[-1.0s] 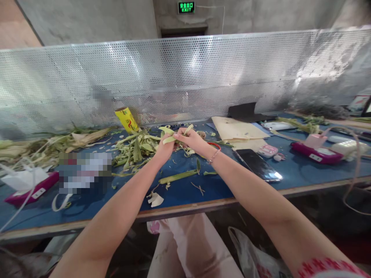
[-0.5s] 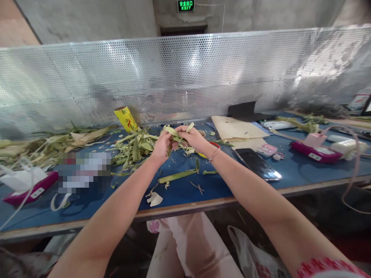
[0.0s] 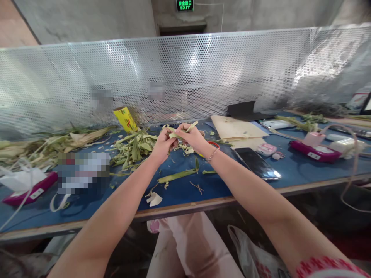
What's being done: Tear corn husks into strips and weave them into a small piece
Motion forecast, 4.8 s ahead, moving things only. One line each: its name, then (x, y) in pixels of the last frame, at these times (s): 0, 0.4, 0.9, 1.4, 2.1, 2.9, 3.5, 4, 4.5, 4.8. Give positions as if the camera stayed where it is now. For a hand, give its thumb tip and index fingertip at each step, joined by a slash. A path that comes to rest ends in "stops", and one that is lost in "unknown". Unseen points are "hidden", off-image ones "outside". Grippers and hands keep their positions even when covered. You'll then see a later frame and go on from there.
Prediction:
pale green knotted corn husk strips: (176, 134) (177, 134) (177, 134) (175, 134) (178, 133) (179, 132) (185, 131) (178, 135) (171, 137) (170, 138)
left hand: (179, 137)/(173, 134) (178, 133)/(174, 134) (177, 135)/(171, 135) (176, 135)/(172, 136) (178, 135)/(175, 134) (179, 135)/(174, 136) (178, 141)/(176, 141) (174, 130)/(173, 139) (164, 132)/(163, 137) (162, 127)/(160, 136)
right hand: (174, 130)/(179, 134) (176, 127)/(181, 131) (178, 129)/(176, 131) (175, 131)/(177, 133) (181, 133)/(183, 134) (184, 121)/(181, 130) (201, 113)/(191, 121) (182, 127)/(178, 132) (175, 132)/(171, 138) (173, 132)/(171, 140)

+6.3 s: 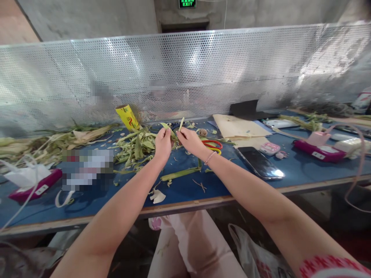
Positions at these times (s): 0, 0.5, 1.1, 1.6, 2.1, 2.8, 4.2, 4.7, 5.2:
pale green knotted corn husk strips: (175, 137) (175, 134) (174, 135) (174, 135) (175, 136) (174, 136) (174, 131) (175, 131) (183, 130)
left hand: (171, 127)/(168, 136) (167, 130)/(168, 136) (165, 128)/(165, 136) (169, 129)/(168, 135) (166, 131)/(166, 135) (170, 127)/(169, 134) (173, 128)/(172, 135) (172, 126)/(170, 134) (171, 127)/(177, 132)
right hand: (176, 132)/(181, 139) (179, 127)/(183, 134) (177, 125)/(181, 135) (177, 131)/(179, 137) (176, 130)/(175, 134) (179, 127)/(180, 131) (175, 130)/(177, 135) (178, 128)/(178, 133) (187, 122)/(189, 127)

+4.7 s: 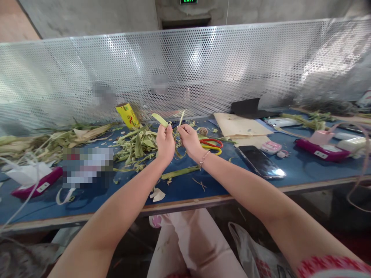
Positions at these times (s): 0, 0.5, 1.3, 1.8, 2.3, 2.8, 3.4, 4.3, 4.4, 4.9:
pale green knotted corn husk strips: (175, 130) (183, 129) (182, 133) (175, 130) (175, 129) (174, 131) (173, 130) (172, 129) (174, 130) (179, 127)
left hand: (172, 124)/(170, 132) (171, 126)/(177, 130) (181, 137)/(177, 131) (175, 128)/(172, 130) (176, 128)/(177, 127) (179, 132)/(173, 131) (178, 128)/(175, 128) (173, 137)/(174, 131) (173, 137)/(173, 127) (175, 126)/(177, 132)
right hand: (178, 127)/(178, 132) (187, 121)/(189, 125) (183, 126)/(187, 127) (177, 131)/(179, 132) (178, 132)/(180, 133) (181, 132)/(183, 133) (178, 131)/(182, 134) (173, 133)/(171, 135) (176, 127)/(175, 125) (185, 119)/(187, 119)

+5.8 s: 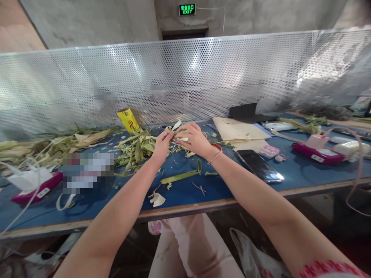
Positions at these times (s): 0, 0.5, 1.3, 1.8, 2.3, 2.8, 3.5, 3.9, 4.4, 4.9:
left hand: (173, 133)/(173, 139) (174, 134)/(176, 138) (173, 133)/(175, 137) (180, 139)/(177, 144) (177, 136)/(176, 141) (176, 137)/(175, 142) (181, 141)/(177, 144) (178, 138)/(176, 142) (179, 140)/(177, 143) (179, 138)/(181, 142)
right hand: (176, 141)/(174, 140) (178, 131)/(179, 135) (180, 136)/(179, 137) (175, 132)/(182, 140) (177, 131)/(178, 128) (178, 129)/(179, 133) (177, 132)/(179, 133) (179, 128)/(172, 129) (180, 126)/(172, 132) (176, 135)/(174, 135)

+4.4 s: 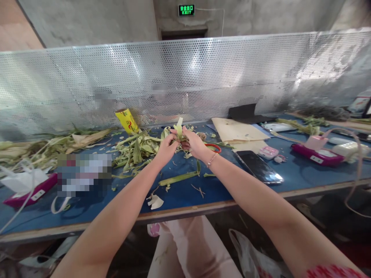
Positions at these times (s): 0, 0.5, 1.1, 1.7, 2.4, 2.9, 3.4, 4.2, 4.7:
pale green knotted corn husk strips: (179, 131) (178, 132) (177, 131) (177, 137) (175, 136) (174, 138) (175, 139) (176, 137) (180, 136)
left hand: (178, 141)/(176, 144) (178, 139)/(180, 143) (177, 134)/(175, 142) (173, 135)/(176, 138) (174, 134)/(174, 140) (171, 135)/(170, 140) (171, 136)/(172, 138) (172, 142)/(172, 140) (176, 139)/(177, 137)
right hand: (179, 127)/(171, 133) (175, 136)/(173, 136) (176, 131)/(175, 131) (171, 138)/(169, 137) (176, 137)/(172, 133) (172, 137)/(178, 139) (172, 140)/(174, 136) (176, 133)/(180, 136) (181, 129)/(186, 135)

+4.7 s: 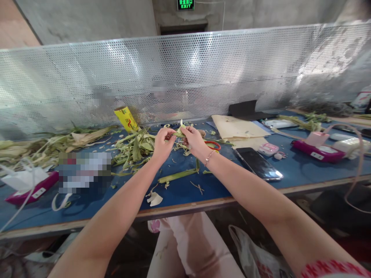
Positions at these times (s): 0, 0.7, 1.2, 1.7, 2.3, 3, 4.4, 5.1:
pale green knotted corn husk strips: (179, 134) (178, 133) (177, 135) (176, 133) (176, 131) (178, 135) (173, 133) (171, 135)
left hand: (175, 136)/(175, 134) (175, 135)/(175, 135) (175, 135)/(175, 136) (174, 136)/(174, 139) (174, 136)/(176, 141) (176, 138)/(175, 142) (159, 128)/(160, 133) (151, 127)/(155, 131)
right hand: (180, 126)/(185, 132) (177, 129)/(181, 133) (176, 132)/(178, 137) (177, 132)/(182, 138) (179, 131)/(178, 129) (186, 138)/(177, 124) (182, 131)/(172, 119) (184, 135)/(175, 118)

